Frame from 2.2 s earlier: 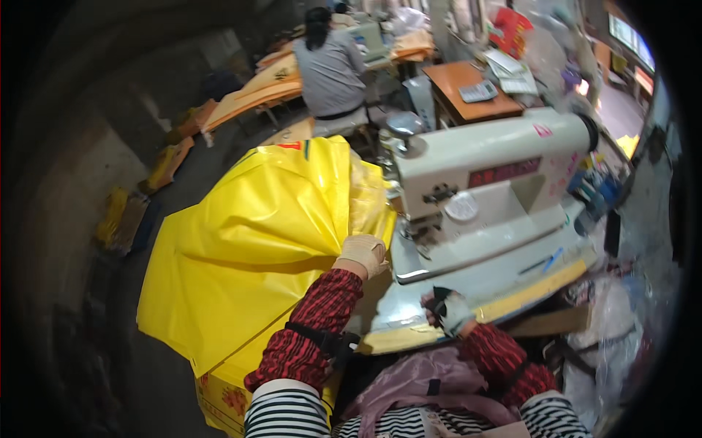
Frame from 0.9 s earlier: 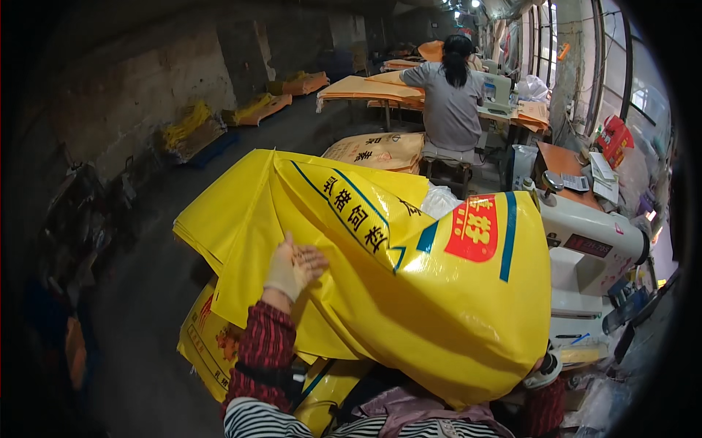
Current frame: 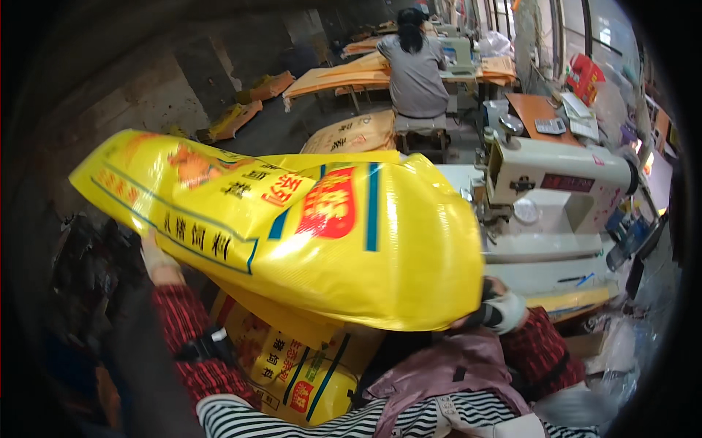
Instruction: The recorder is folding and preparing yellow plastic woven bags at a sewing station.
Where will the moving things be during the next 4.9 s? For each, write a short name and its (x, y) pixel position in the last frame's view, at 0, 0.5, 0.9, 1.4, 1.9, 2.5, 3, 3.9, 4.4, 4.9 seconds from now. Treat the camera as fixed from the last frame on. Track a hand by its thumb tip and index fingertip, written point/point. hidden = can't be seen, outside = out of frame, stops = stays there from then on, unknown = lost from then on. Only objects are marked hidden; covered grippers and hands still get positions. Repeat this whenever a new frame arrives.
yellow printed woven bag: (307, 224) (284, 286) (307, 281) (325, 273) (319, 282) (251, 355) (256, 378) (257, 374) (234, 356) (234, 356)
left hand: (154, 219)/(157, 211) (215, 326)/(210, 321) (309, 264)/(297, 248) (269, 306)/(262, 302) (300, 400)/(298, 398) outside outside (343, 416)/(340, 408) (357, 385)/(349, 385) unknown
right hand: (464, 319)/(459, 297) (432, 300)/(429, 285) (426, 251)/(424, 239) (485, 277)/(480, 273) (458, 291)/(461, 286) (371, 344)/(366, 336) (382, 347)/(385, 342) unknown

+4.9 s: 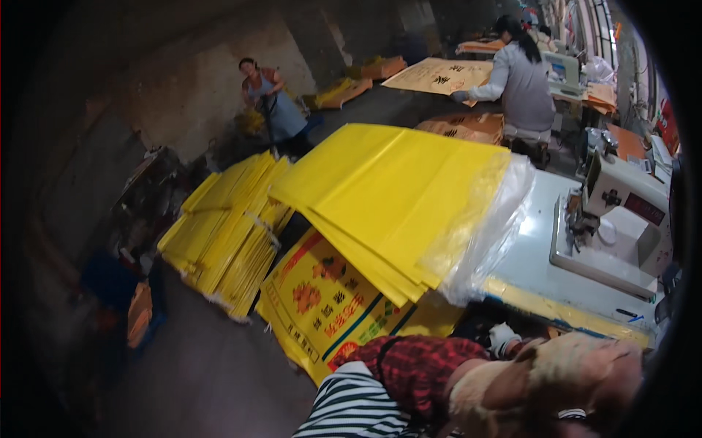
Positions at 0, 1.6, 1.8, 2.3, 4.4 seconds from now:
yellow printed woven bag: (400, 203) (419, 195) (402, 186) (438, 192) (431, 190)
right hand: (478, 345)/(483, 333) (517, 285)/(515, 282) (510, 289)/(510, 284) (522, 270)/(524, 259) (519, 157)/(517, 149)

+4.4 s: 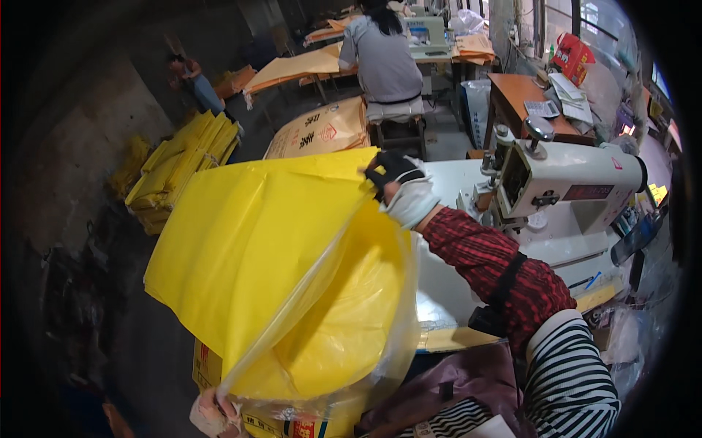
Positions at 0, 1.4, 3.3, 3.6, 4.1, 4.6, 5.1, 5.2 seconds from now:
yellow printed woven bag: (274, 263) (280, 330) (284, 392) (311, 390) (398, 317) (354, 283) (378, 262) (380, 251)
left hand: (221, 391)/(217, 388) (268, 375)/(252, 366) outside/(191, 426) outside (410, 166)/(402, 148) (428, 194)/(419, 191) (456, 223)/(444, 225) (443, 231)/(434, 230)
right hand: (374, 183)/(369, 171) (451, 345)/(447, 335) (466, 337)/(460, 333) (472, 337)/(465, 333) (471, 387)/(468, 380) (491, 368)/(487, 356) (497, 371)/(501, 338) (488, 335)/(491, 299)

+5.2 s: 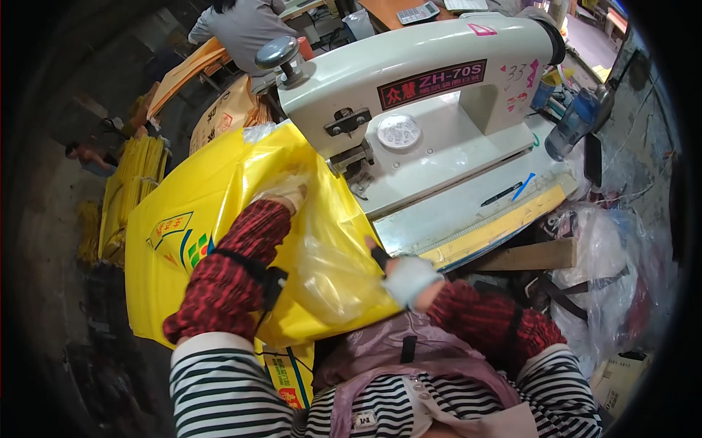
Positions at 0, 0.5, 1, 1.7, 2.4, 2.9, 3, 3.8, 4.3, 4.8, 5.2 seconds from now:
yellow printed woven bag: (230, 230) (233, 255) (225, 261) (202, 247) (209, 238) (228, 227) (244, 247) (243, 243) (253, 216) (255, 248) (253, 251)
left hand: (301, 182)/(298, 183) (312, 340)/(310, 336) (370, 360)/(368, 344) (313, 326)/(309, 322) (364, 335)/(362, 321) (337, 345)/(331, 329) (373, 376)/(369, 362) (385, 357)/(402, 344) (289, 274)/(290, 267) (350, 329)/(356, 336) (331, 281)/(326, 259)
right hand: (384, 281)/(376, 239) (361, 245)/(360, 238) (367, 259)/(360, 220) (363, 243)/(367, 208) (350, 227)/(358, 197) (355, 240)/(362, 231) (358, 237)/(362, 218) (358, 280)/(365, 259) (362, 284)/(369, 252) (363, 260)/(364, 223) (373, 335)/(368, 322)

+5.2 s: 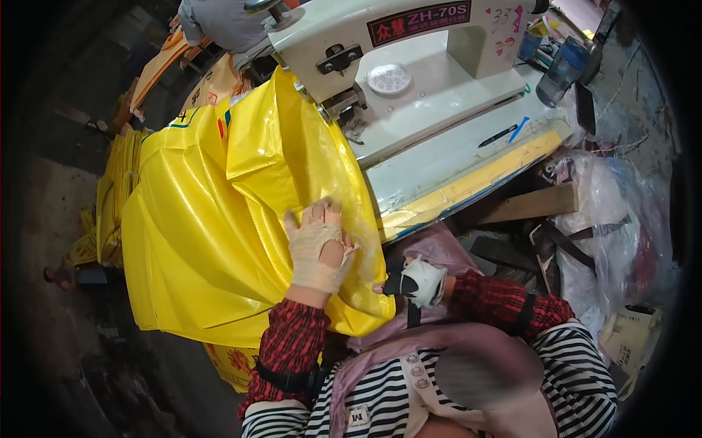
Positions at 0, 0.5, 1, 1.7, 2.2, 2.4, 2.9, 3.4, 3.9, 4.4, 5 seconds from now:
yellow printed woven bag: (247, 214) (245, 226) (251, 223) (255, 214) (197, 177) (163, 174) (170, 198) (157, 252) (212, 262) (205, 262) (134, 291)
left hand: (331, 235)/(323, 212) (351, 269)/(338, 244) (374, 254)/(354, 236) (418, 317)/(396, 302) (372, 236)/(361, 225) (338, 180)/(324, 176) (308, 236)/(304, 244) (366, 280)/(362, 275) (109, 272)/(123, 271) (142, 157)/(146, 156) (95, 333)/(95, 319)
right hand: (381, 291)/(374, 279) (397, 293)/(390, 278) (400, 306)/(404, 295) (383, 254)/(384, 249) (361, 199)/(365, 194) (358, 181)/(359, 190) (327, 187)/(330, 192) (295, 200)/(305, 200) (421, 246)/(418, 237) (409, 262)/(398, 248) (285, 266)/(275, 247)

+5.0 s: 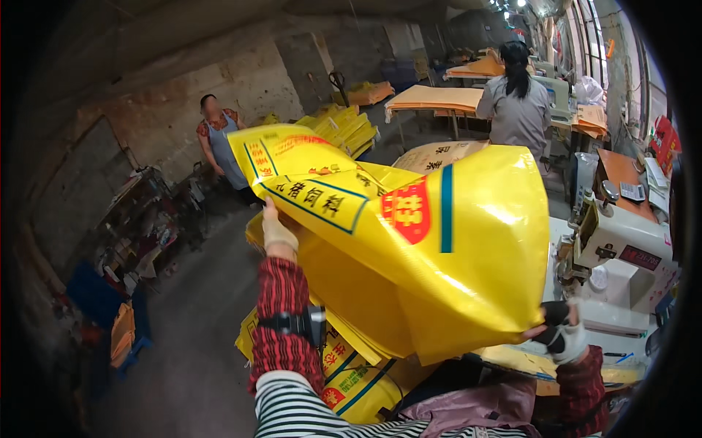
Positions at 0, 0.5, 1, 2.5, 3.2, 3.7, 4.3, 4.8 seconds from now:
yellow printed woven bag: (406, 241) (370, 289) (386, 301) (311, 360) (319, 359) (313, 335) stops
yellow woven bag with clear liner: (329, 279) (329, 279) (329, 279) (329, 279) (329, 279) (329, 279) (420, 238) (423, 228)
left hand: (269, 196)/(278, 190) (256, 287)/(265, 286) (279, 309)/(282, 311) outside outside (402, 287)/(394, 274) (475, 301)/(468, 294) (436, 255)/(437, 264)
right hand: (531, 332)/(533, 318) (473, 343)/(477, 337) (538, 299)/(534, 288) (422, 371)/(427, 365) (447, 359)/(448, 352) (450, 383)/(447, 380) (483, 289)/(485, 283) (486, 288)/(488, 297)

